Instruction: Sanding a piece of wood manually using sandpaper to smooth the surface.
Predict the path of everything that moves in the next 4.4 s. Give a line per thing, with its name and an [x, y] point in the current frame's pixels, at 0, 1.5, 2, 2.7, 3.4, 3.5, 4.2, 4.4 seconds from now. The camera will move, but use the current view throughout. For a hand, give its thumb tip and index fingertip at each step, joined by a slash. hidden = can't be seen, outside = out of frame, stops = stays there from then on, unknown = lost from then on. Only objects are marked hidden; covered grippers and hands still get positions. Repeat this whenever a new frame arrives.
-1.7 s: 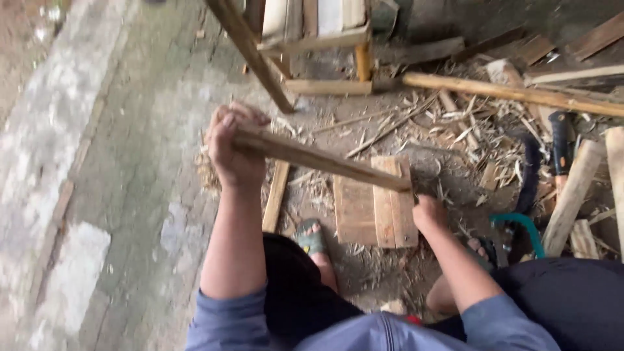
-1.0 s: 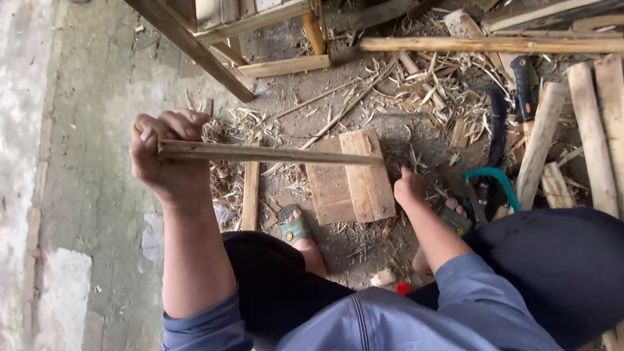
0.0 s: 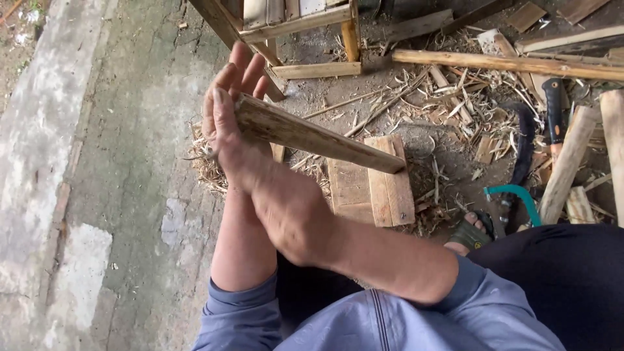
long wooden slat: [320, 140] [304, 131] [313, 137] [306, 150] [290, 157] [291, 160] [288, 149] [286, 148]
reddish sandpaper piece: hidden [332, 141] [407, 148] [398, 167] [357, 176] [365, 173] [416, 202] [404, 196]
left hand: [220, 98]/[230, 75] [227, 93]/[235, 70] [239, 102]/[241, 56] [234, 122]/[236, 60] [248, 148]/[266, 80] [244, 146]/[261, 80] [206, 116]/[222, 68] [204, 114]/[224, 71]
right hand: [253, 176]/[234, 150] [305, 157]/[298, 155] [404, 159]/[404, 140] [400, 161]/[394, 167] [337, 137]/[339, 143] [353, 132]/[354, 139] [430, 166]/[427, 167] [422, 169]/[420, 168]

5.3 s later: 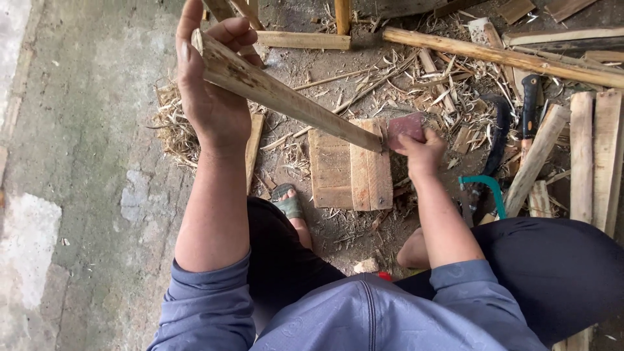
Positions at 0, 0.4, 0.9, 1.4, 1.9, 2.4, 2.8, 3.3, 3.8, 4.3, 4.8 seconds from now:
long wooden slat: [291, 102] [292, 106] [298, 96] [303, 103] [319, 102] [297, 101] [295, 98] [259, 103] [237, 107] [246, 141] [232, 141]
reddish sandpaper piece: [405, 130] [412, 139] [381, 131] [396, 127] [355, 117] [380, 135] [335, 115] [376, 129] [363, 123] [331, 107] [369, 145]
left hand: [193, 55]/outside [196, 58]/[197, 58] [187, 54]/[191, 50] [182, 47]/[185, 63] [204, 49]/[217, 57] [172, 52]/[200, 43] [176, 62]/[200, 28] [184, 62]/[200, 18] [205, 55]/outside [180, 56]/[221, 34] [165, 48]/[190, 50]
right hand: [405, 137]/[410, 133] [405, 145]/[408, 141] [368, 141]/[367, 146] [385, 134]/[386, 122] [344, 121]/[337, 115] [373, 140]/[375, 137] [327, 131]/[321, 116] [372, 134]/[368, 130] [255, 108]/[231, 74] [322, 125]/[317, 84] [375, 164]/[374, 155]

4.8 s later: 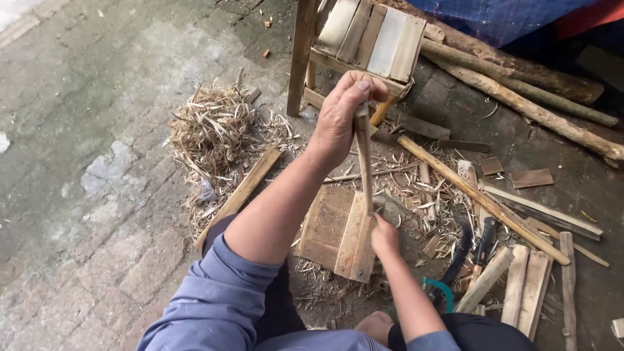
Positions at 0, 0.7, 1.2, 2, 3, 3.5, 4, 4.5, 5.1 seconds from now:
long wooden slat: [365, 161] [383, 164] [377, 160] [374, 152] [390, 162] [378, 154] [389, 158] [388, 153] [384, 158]
reddish sandpaper piece: [376, 210] [412, 181] [390, 225] [387, 190] [412, 181] [399, 222] [402, 226] [395, 216] [423, 217]
left hand: [369, 84]/[377, 92] [371, 84]/[388, 80] [351, 86]/[366, 82] [356, 89]/[364, 64] [382, 98]/[388, 83] [360, 85]/[367, 76] [381, 94]/[389, 86] [389, 101]/[400, 91] [380, 99]/[388, 88]
right hand: [377, 226]/[376, 219] [403, 184]/[419, 158] [386, 230]/[383, 224] [383, 191]/[386, 177] [399, 191]/[413, 171] [408, 227]/[400, 219] [405, 223]/[402, 211] [388, 191]/[388, 187] [419, 211]/[415, 212]

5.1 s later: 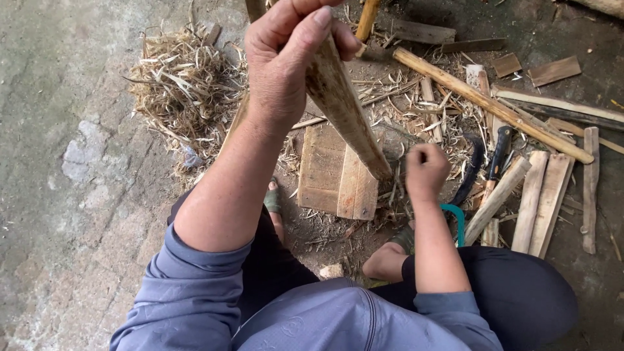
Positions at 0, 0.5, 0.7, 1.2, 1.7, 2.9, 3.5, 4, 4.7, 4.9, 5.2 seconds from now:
long wooden slat: [346, 115] [350, 117] [347, 114] [346, 114] [357, 118] [352, 124] [352, 121] [346, 112] [351, 113] [366, 132] [339, 121]
reddish sandpaper piece: [421, 158] [403, 159] [399, 144] [410, 142] [390, 166] [388, 173] [381, 180] [395, 173] [366, 151] [394, 170] [389, 173]
left hand: [326, 22]/outside [331, 25]/[344, 15] [325, 29]/[338, 20] [313, 22]/[329, 16] [314, 24]/[330, 19] [287, 31]/[304, 31] [298, 30]/[313, 34] [300, 11]/[316, 0] [300, 39]/outside [328, 43]/outside [331, 54]/[308, 37]
right hand: [417, 151]/[413, 153] [428, 131]/[425, 127] [429, 120]/[429, 119] [426, 135]/[429, 124] [395, 177]/[388, 182] [385, 181]/[387, 172] [386, 183]/[381, 174] [394, 182]/[392, 177] [352, 174]/[361, 144] [384, 184]/[386, 172] [360, 162]/[365, 138]

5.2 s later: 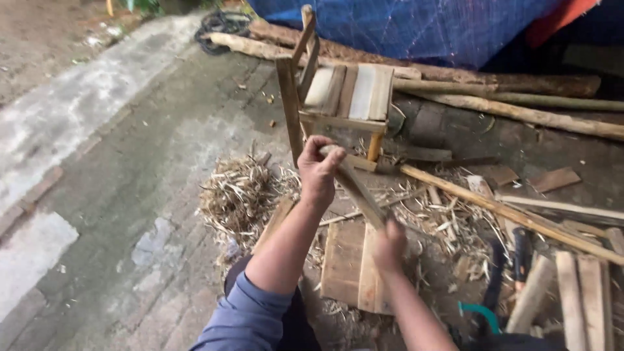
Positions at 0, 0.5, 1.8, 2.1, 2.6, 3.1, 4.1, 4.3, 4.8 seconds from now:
long wooden slat: [356, 190] [363, 196] [360, 175] [363, 180] [363, 176] [365, 181] [384, 192] [383, 195] [390, 199]
reddish sandpaper piece: [418, 247] [411, 252] [398, 235] [407, 222] [396, 213] [379, 195] [431, 211] [413, 228] [401, 238]
left hand: [347, 151]/[334, 143] [341, 143]/[331, 143] [324, 142]/[331, 131] [324, 142]/[333, 131] [314, 129]/[330, 124] [317, 137]/[331, 131] [330, 155]/[356, 152] [325, 162]/[354, 158] [335, 165]/[359, 175]
right hand: [384, 230]/[386, 211] [410, 255]/[409, 248] [402, 242]/[396, 242] [402, 236]/[401, 230] [396, 212]/[391, 212] [380, 201]/[377, 194] [432, 217]/[429, 211] [417, 236]/[412, 237] [410, 244]/[400, 236]

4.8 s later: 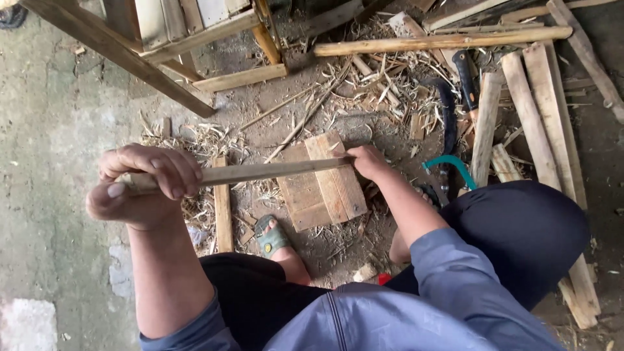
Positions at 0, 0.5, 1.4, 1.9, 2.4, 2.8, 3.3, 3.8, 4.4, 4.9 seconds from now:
long wooden slat: [242, 174] [237, 177] [239, 177] [238, 173] [236, 158] [230, 160] [231, 168] [237, 174] [237, 179] [236, 181]
reddish sandpaper piece: [342, 155] [330, 158] [343, 155] [324, 151] [346, 147] [306, 153] [331, 145] [335, 127] [334, 119] [307, 171]
left hand: [124, 183]/[164, 179] [129, 188]/[166, 183] [134, 202]/[169, 183] [134, 188]/[170, 174] [120, 144]/[140, 117] [123, 153]/[142, 129] [120, 169]/[155, 148] [138, 203]/[173, 178] [147, 204]/[179, 186] [154, 203]/[185, 183]
right hand: [353, 158]/[341, 154] [340, 155]/[334, 163] [359, 162]/[347, 161] [339, 154]/[330, 152] [350, 153]/[352, 150] [305, 155]/[296, 155] [331, 147]/[329, 157] [340, 135]/[331, 129] [344, 140]/[330, 125] [324, 168]/[307, 159]

